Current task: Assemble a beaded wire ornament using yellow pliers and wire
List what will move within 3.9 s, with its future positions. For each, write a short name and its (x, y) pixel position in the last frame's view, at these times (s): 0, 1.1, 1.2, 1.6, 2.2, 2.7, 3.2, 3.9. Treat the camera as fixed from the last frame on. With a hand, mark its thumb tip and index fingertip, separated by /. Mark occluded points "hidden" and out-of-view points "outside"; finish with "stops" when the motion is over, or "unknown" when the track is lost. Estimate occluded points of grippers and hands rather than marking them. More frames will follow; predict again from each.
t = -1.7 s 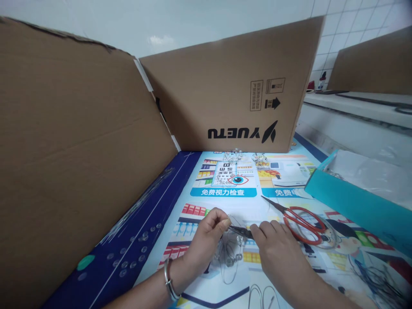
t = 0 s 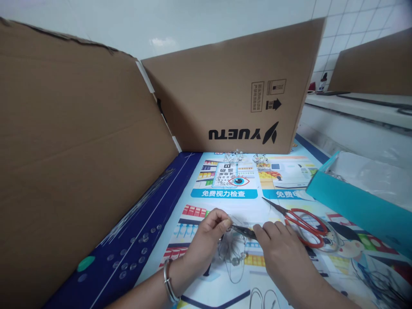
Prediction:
yellow-handled pliers: (250, 233) (251, 235) (251, 236) (252, 240) stops
beaded wire ornament: (232, 248) (233, 250) (233, 251) (235, 255) (235, 255) (236, 258) (233, 255) (233, 254)
left hand: (194, 218)/(193, 221) (195, 222)/(194, 225) (194, 221)/(194, 226) (195, 222)/(194, 226) (195, 222)/(194, 226) (197, 225)/(195, 230) (193, 222)/(192, 224) (194, 224)/(193, 227)
right hand: (233, 239)/(219, 228) (233, 241)/(220, 228) (233, 242)/(220, 226) (229, 244)/(221, 226) (231, 244)/(221, 230) (236, 246)/(226, 245) (238, 244)/(226, 240) (235, 244)/(225, 241)

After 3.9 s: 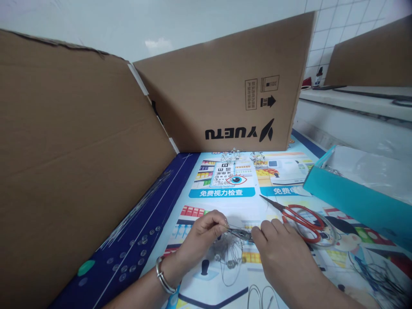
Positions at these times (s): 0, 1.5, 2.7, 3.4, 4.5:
yellow-handled pliers: (248, 236) (255, 223) (249, 232) (246, 231) (246, 234)
beaded wire ornament: (229, 251) (231, 240) (230, 240) (230, 240) (233, 247)
right hand: (231, 241)/(221, 238) (223, 226)/(218, 224) (227, 237)/(217, 234) (228, 234)/(217, 230) (230, 240)/(219, 235)

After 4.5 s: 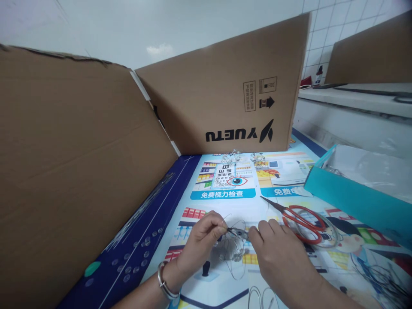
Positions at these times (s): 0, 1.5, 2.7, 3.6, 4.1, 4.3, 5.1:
left hand: (187, 224)/(188, 228) (190, 226)/(192, 228) (185, 224)/(187, 230) (185, 228)/(189, 233) (186, 229)/(190, 235) stops

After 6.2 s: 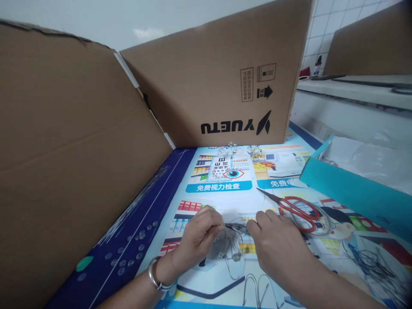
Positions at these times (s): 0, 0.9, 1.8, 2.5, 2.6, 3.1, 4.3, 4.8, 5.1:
yellow-handled pliers: (243, 228) (246, 227) (240, 219) (224, 199) (224, 200) (227, 209) (223, 207) (225, 210) (226, 211)
beaded wire ornament: (229, 245) (229, 242) (222, 238) (210, 223) (210, 225) (216, 234) (214, 235) (216, 237) (218, 239)
left hand: (183, 223)/(187, 228) (184, 221)/(186, 224) (175, 217)/(177, 220) (174, 215)/(179, 217) (174, 215)/(179, 218) (182, 221)/(185, 222) (181, 219)/(182, 223) (183, 221)/(186, 225) (183, 222)/(188, 226)
right hand: (228, 234)/(217, 233) (223, 230)/(217, 230) (193, 237)/(199, 225) (189, 221)/(191, 215) (190, 221)/(192, 215) (191, 226)/(192, 218) stops

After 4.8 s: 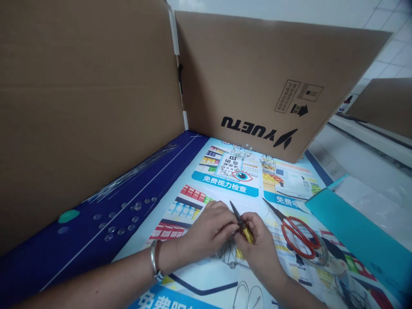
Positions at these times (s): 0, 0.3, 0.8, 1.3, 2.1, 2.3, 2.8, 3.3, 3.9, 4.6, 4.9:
yellow-handled pliers: (242, 225) (243, 226) (244, 230) (245, 241) (245, 243) (245, 242) (256, 226) (245, 222) (246, 227) (246, 233) (246, 236)
beaded wire ornament: (230, 250) (231, 252) (233, 255) (239, 264) (234, 262) (233, 258) (233, 241) (229, 232) (230, 237) (232, 242) (233, 245)
left hand: (200, 223)/(200, 228) (198, 223)/(200, 229) (199, 226)/(202, 231) (204, 236)/(209, 237) (201, 233)/(205, 237) (197, 227)/(205, 234) (196, 211)/(195, 217) (189, 206)/(191, 211) (193, 208)/(193, 213) (196, 214)/(197, 216) (196, 217)/(198, 220)
right hand: (200, 231)/(203, 220) (201, 232)/(204, 221) (204, 234)/(206, 223) (211, 239)/(210, 227) (215, 239)/(212, 227) (213, 239)/(212, 227) (223, 224)/(220, 215) (222, 226)/(214, 215) (225, 225)/(216, 216) (226, 227)/(219, 223) (228, 231)/(223, 232)

